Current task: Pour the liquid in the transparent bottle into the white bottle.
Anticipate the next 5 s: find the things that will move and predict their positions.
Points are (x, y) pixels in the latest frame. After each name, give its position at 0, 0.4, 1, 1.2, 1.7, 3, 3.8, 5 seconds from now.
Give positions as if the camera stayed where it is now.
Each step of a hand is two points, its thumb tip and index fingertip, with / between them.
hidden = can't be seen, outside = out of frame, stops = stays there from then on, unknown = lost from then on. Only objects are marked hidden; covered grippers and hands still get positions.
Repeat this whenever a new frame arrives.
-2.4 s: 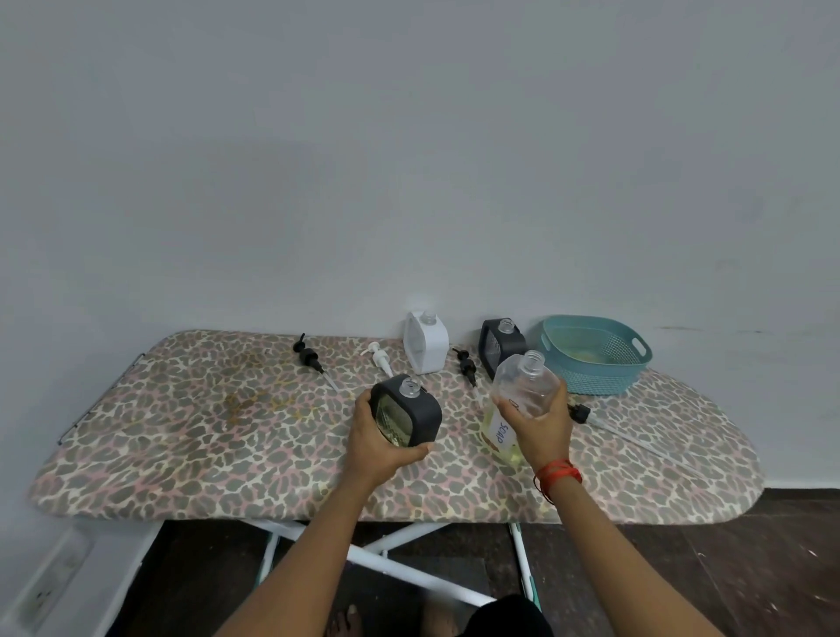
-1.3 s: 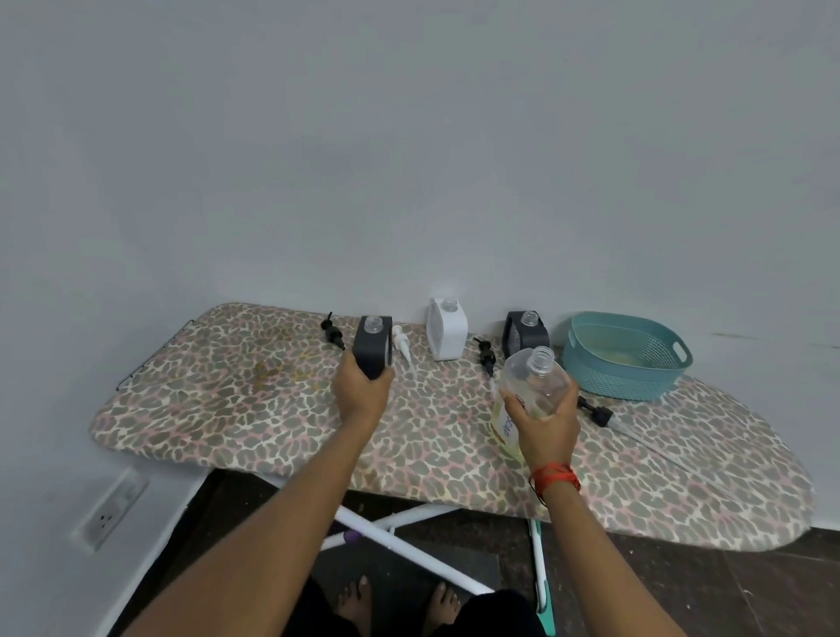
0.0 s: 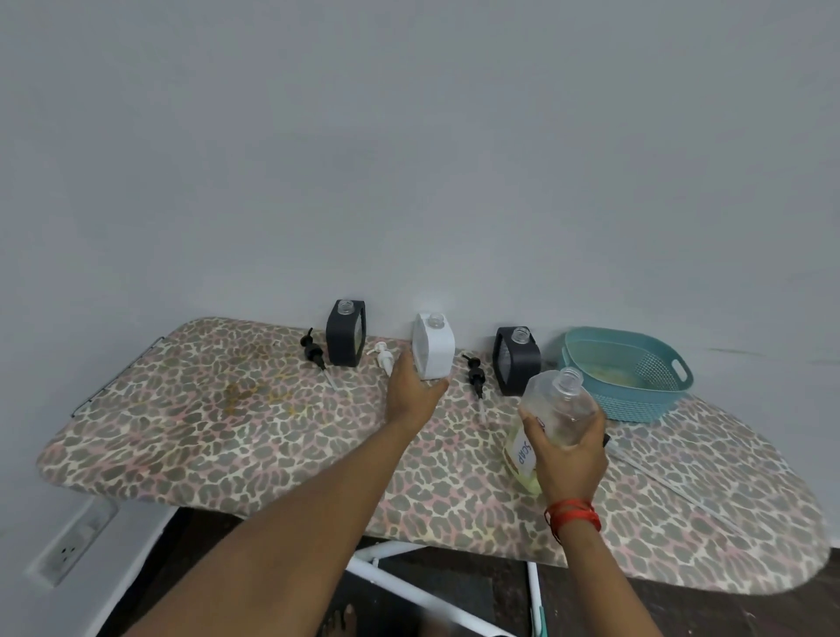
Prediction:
white dispenser bottle: (433, 345) (441, 339) (378, 413) (370, 426) (374, 426) (383, 428) stops
transparent soap bottle: (549, 426) (551, 425) (520, 433) (494, 437) (496, 438) (468, 400) (467, 396) (470, 384)
left hand: (449, 381)/(415, 350) (460, 356)/(438, 336) (400, 440)/(375, 402) (396, 459)/(366, 417) (385, 476)/(362, 391) (394, 469)/(365, 394) stops
right hand: (526, 412)/(573, 397) (528, 416)/(576, 401) (494, 422)/(542, 400) (469, 429)/(518, 405) (470, 432)/(521, 412) (453, 427)/(452, 372) (450, 418)/(435, 367) (464, 412)/(435, 366)

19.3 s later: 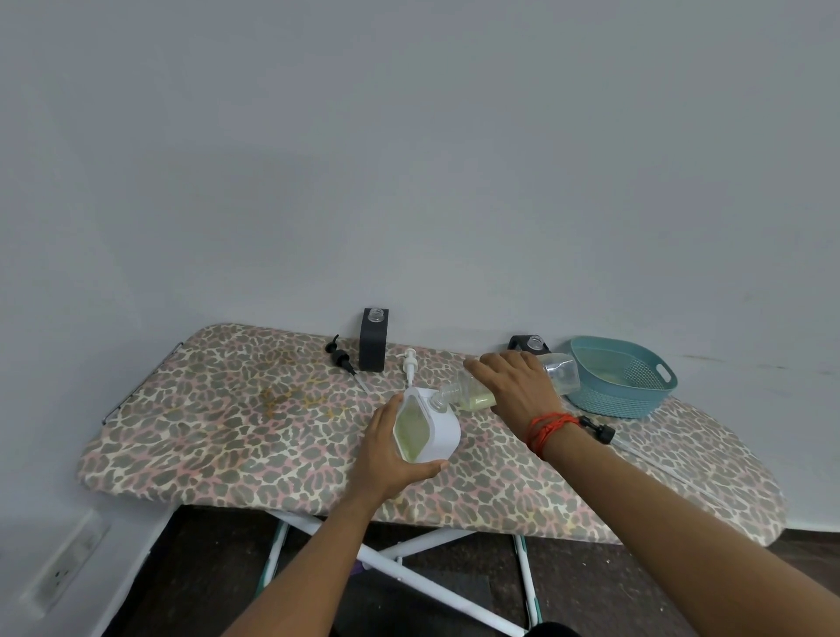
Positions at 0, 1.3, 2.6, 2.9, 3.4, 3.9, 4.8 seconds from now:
white dispenser bottle: (427, 426) (426, 425) (425, 425) (423, 425) (422, 425) (428, 430) (444, 423)
transparent soap bottle: (508, 382) (508, 383) (520, 391) (553, 419) (562, 429) stops
left hand: (445, 463)/(398, 394) (443, 464)/(397, 395) (445, 465)/(399, 396) (445, 468)/(399, 402) (449, 469)/(393, 399) (458, 473)/(390, 419) (469, 453)/(437, 421)
right hand: (510, 414)/(478, 375) (512, 410)/(476, 374) (496, 396)/(511, 353) (534, 411)/(562, 379) (545, 425)/(576, 392) (546, 431)/(573, 396) (545, 432)/(572, 400)

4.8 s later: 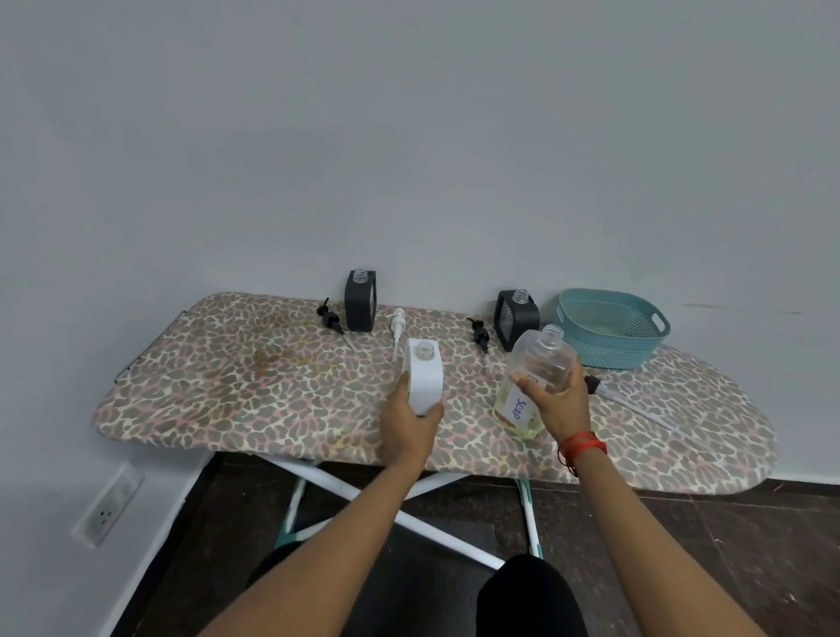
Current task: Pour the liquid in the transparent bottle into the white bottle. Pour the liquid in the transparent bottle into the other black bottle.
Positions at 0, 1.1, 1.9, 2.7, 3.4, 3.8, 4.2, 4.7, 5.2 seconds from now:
white dispenser bottle: (423, 374) (432, 304) stops
black dispenser bottle: (516, 318) (516, 318) (523, 316) (525, 314) (395, 376) stops
transparent soap bottle: (534, 381) (534, 376) (596, 380) (598, 384) (535, 374) (510, 361) (490, 354) (475, 344) (471, 346)
left hand: (443, 402)/(414, 373) (452, 333)/(421, 313) (538, 334)/(504, 281) (547, 341)/(510, 289) (413, 412)/(375, 340) (411, 409)/(376, 353) stops
right hand: (514, 378)/(544, 348) (514, 372)/(544, 345) (574, 377)/(611, 357) (577, 374)/(614, 360) (511, 366)/(547, 342) (487, 364)/(517, 328) (475, 376)/(482, 329) (468, 366)/(463, 319) (463, 367)/(452, 324)

